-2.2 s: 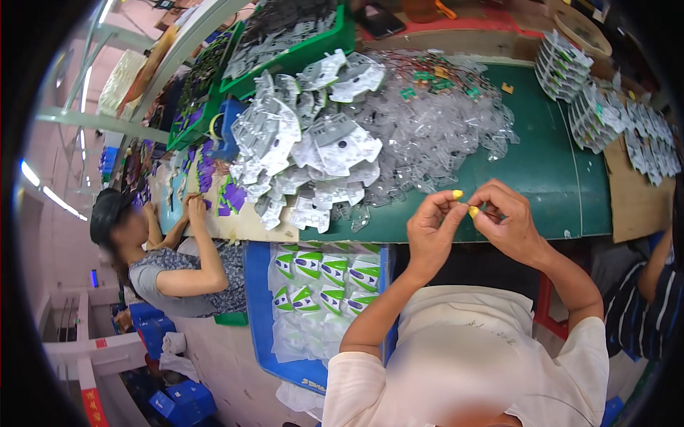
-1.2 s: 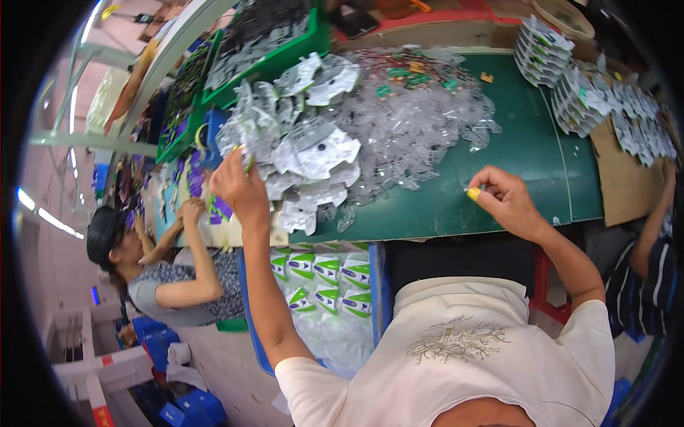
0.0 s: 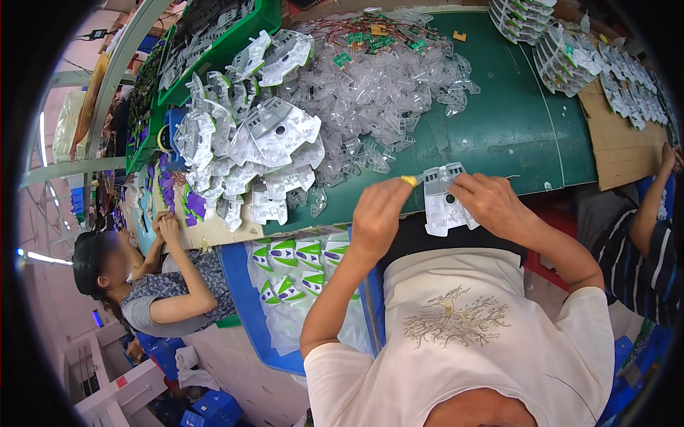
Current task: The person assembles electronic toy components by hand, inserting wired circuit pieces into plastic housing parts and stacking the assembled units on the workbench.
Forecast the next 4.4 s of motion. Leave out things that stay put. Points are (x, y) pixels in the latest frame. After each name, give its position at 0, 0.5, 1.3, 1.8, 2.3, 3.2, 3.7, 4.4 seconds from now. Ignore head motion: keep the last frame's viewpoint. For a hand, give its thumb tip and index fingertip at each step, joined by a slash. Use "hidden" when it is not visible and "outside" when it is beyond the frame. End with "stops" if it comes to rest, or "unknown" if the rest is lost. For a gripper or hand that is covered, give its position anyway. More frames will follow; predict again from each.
white plastic toy housing: (449, 199) (455, 199) (455, 197) (457, 199) (457, 197) (572, 41) (579, 47) (579, 47)
small wired circuit board: (460, 35) (460, 35) (460, 35) (460, 35) (460, 35) (460, 35) (457, 38) (489, 159)
clear plastic insert: hidden (394, 194) (446, 174) (450, 173) (449, 170) hidden hidden hidden
left hand: (398, 198)/(405, 184) (397, 197)/(387, 191) (442, 199)/(447, 186) (444, 198)/(458, 167) (440, 196)/(456, 160) (411, 188)/(409, 169) (421, 189)/(416, 173) (427, 169)/(419, 143)
right hand: (469, 202)/(459, 192) (475, 198)/(459, 189) (466, 188)/(466, 183) (480, 211)/(475, 190) (479, 222)/(470, 211) (598, 58)/(597, 51) (462, 49)/(457, 41) (481, 158)/(477, 152)

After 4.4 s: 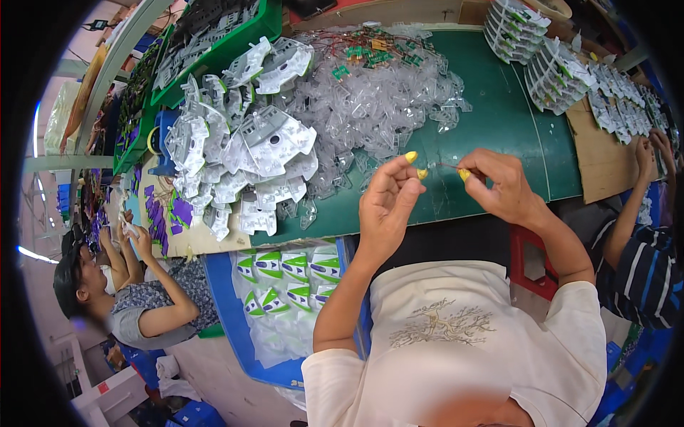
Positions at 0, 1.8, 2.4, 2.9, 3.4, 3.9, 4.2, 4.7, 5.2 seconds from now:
white plastic toy housing: (248, 63) (277, 58) (428, 214) (436, 208) (439, 210) (442, 207) (443, 210) stops
small wired circuit board: (477, 176) (491, 179) (482, 184) (500, 195) hidden hidden hidden (444, 221) (439, 221)
clear plastic insert: hidden hidden hidden (383, 207) (430, 186) (435, 181) (438, 183) (436, 182) (444, 188)
left hand: (417, 185)/(410, 160) (283, 78)/(275, 64) (426, 235)/(425, 219) (383, 203)/(382, 195) (416, 210)/(425, 197) (430, 208)/(434, 197) (432, 207)/(436, 185) (432, 206)/(446, 172) (422, 203)/(431, 174)
right hand: (469, 175)/(466, 169) (482, 187)/(484, 185) (440, 214)/(439, 208) (457, 210)/(445, 198) (458, 207)/(446, 197) (455, 198)/(456, 193) (461, 223)/(459, 201) (466, 224)/(458, 215) (476, 210)/(477, 197)

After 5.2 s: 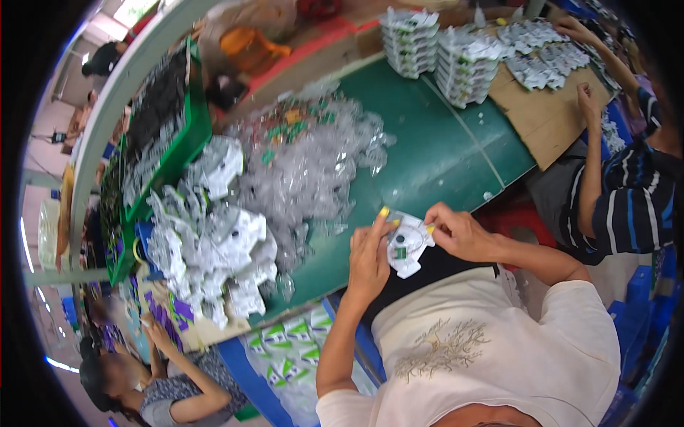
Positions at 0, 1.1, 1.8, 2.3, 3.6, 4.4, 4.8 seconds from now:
white plastic toy housing: (404, 241) (485, 50) (517, 101) (515, 137) (439, 198) stops
small wired circuit board: (400, 253) hidden (520, 112) (518, 150) (435, 210) hidden hidden
clear plastic insert: (397, 220) hidden (493, 86) (497, 120) (423, 170) (421, 181) (430, 176)
left hand: (382, 240)/(379, 213) (377, 238)/(376, 226) (481, 133)/(473, 122) (491, 135)/(486, 136) (421, 188)/(412, 163) (405, 205)/(407, 190) (417, 202)/(427, 188)
right hand: (435, 228)/(431, 216) (506, 54)/(503, 56) (538, 94)/(536, 92) (534, 148)/(528, 145) (452, 159)/(457, 156) (447, 194)/(445, 191) (449, 192)/(444, 187)

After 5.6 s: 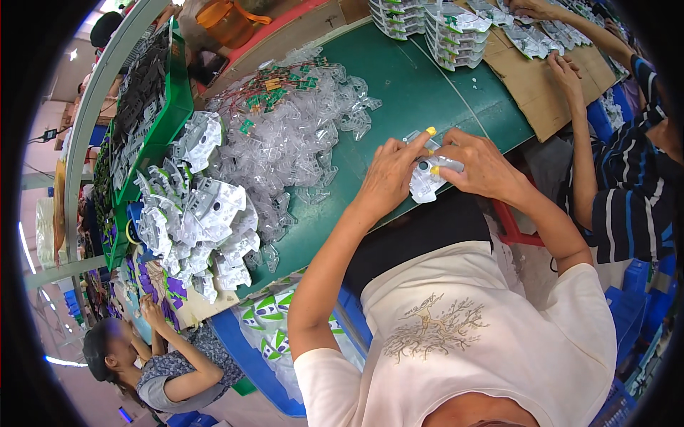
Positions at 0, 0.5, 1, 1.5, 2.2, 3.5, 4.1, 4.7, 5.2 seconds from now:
white plastic toy housing: (426, 169) (425, 168) (441, 120) (466, 7) (460, 22) (346, 0) outside stops
stack of assembled toy housings: (456, 41) (456, 41) (456, 41) (456, 41) (460, 57) (352, 29) (373, 14) stops
clear plastic insert: (417, 141) (417, 141) (422, 102) hidden hidden hidden hidden hidden hidden
left hand: (414, 167)/(426, 131) (412, 167)/(426, 128) (396, 140)/(399, 117) (453, 15)/(443, 2) (467, 55)/(448, 27) (347, 62)/(343, 54) (368, 51)/(364, 41) (375, 60)/(350, 47) (365, 205)/(351, 187)
right hand: (447, 168)/(439, 153) (444, 189)/(436, 178) (477, 126)/(477, 116) (486, 18)/(486, 14) (466, 83)/(460, 87) (418, 35)/(415, 40) (436, 29)/(432, 33) (438, 39)/(433, 37) (300, 61)/(299, 60)

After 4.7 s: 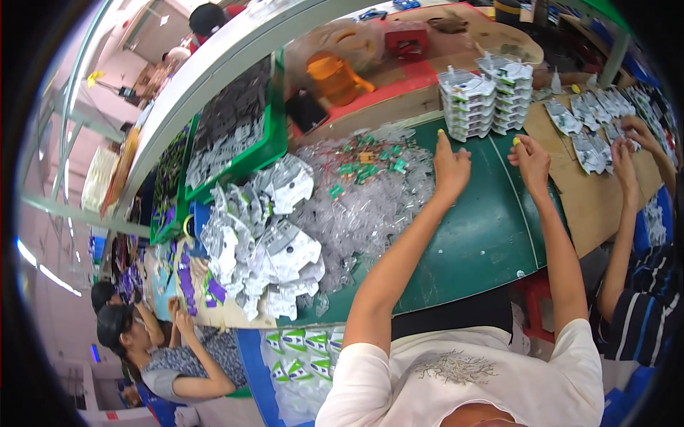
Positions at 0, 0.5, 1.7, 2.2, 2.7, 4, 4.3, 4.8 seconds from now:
white plastic toy housing: (289, 250) (289, 250) (289, 250) (289, 250) (289, 250) (419, 304) (427, 298) (428, 297)
small wired circuit board: hidden (391, 139) (439, 261) (424, 275) (417, 271) (473, 275) (483, 272) hidden
clear plastic insert: hidden hidden hidden hidden hidden (389, 264) (391, 275) (396, 282)
left hand: (461, 153)/(442, 132) (420, 284)/(413, 265) (393, 270)/(388, 258) (403, 280)/(394, 266) (363, 277)/(353, 257) (381, 271)/(387, 263) (389, 286)/(393, 277) (397, 297)/(393, 287)
right hand: (517, 143)/(514, 139) (396, 134)/(395, 131) (429, 267)/(425, 260) (412, 279)/(409, 274) (412, 270)/(409, 268) (439, 304)/(428, 294) (448, 292)/(436, 285) (450, 290)/(436, 285)

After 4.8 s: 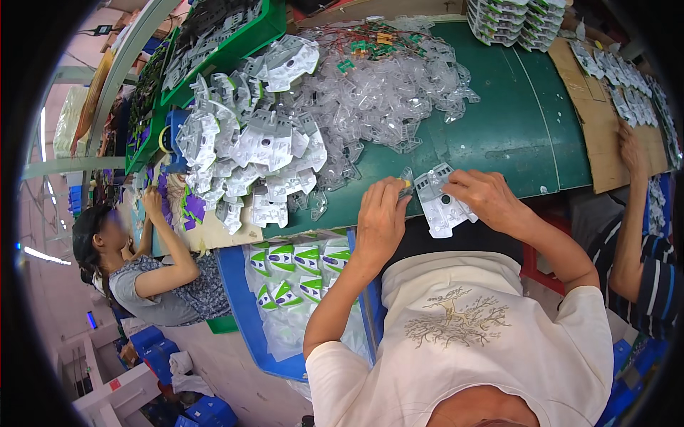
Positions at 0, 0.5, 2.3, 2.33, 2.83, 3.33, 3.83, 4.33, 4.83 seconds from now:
white plastic toy housing: (445, 200) (447, 199) (470, 145) (481, 121) outside outside stops
small wired circuit board: hidden hidden (466, 159) (475, 135) hidden hidden hidden hidden hidden
small wired circuit board: hidden hidden hidden hidden hidden (413, 39) (433, 21) (455, 74) (469, 157)
clear plastic insert: (406, 180) (434, 177) (456, 122) (464, 96) hidden hidden hidden hidden hidden
left hand: (406, 199)/(403, 185) (428, 201)/(433, 190) (407, 185)/(403, 158) (404, 184)/(400, 158) (406, 190)/(399, 168) (415, 190)/(408, 172) (414, 188)/(411, 176) (397, 168)/(393, 154) (408, 160)/(405, 150)
right hand: (466, 197)/(450, 189) (460, 194)/(453, 186) (506, 149)/(509, 141) (515, 126)/(518, 118) outside (419, 30)/(413, 24) (413, 0)/(408, 0) (433, 72)/(430, 68) (449, 152)/(441, 141)

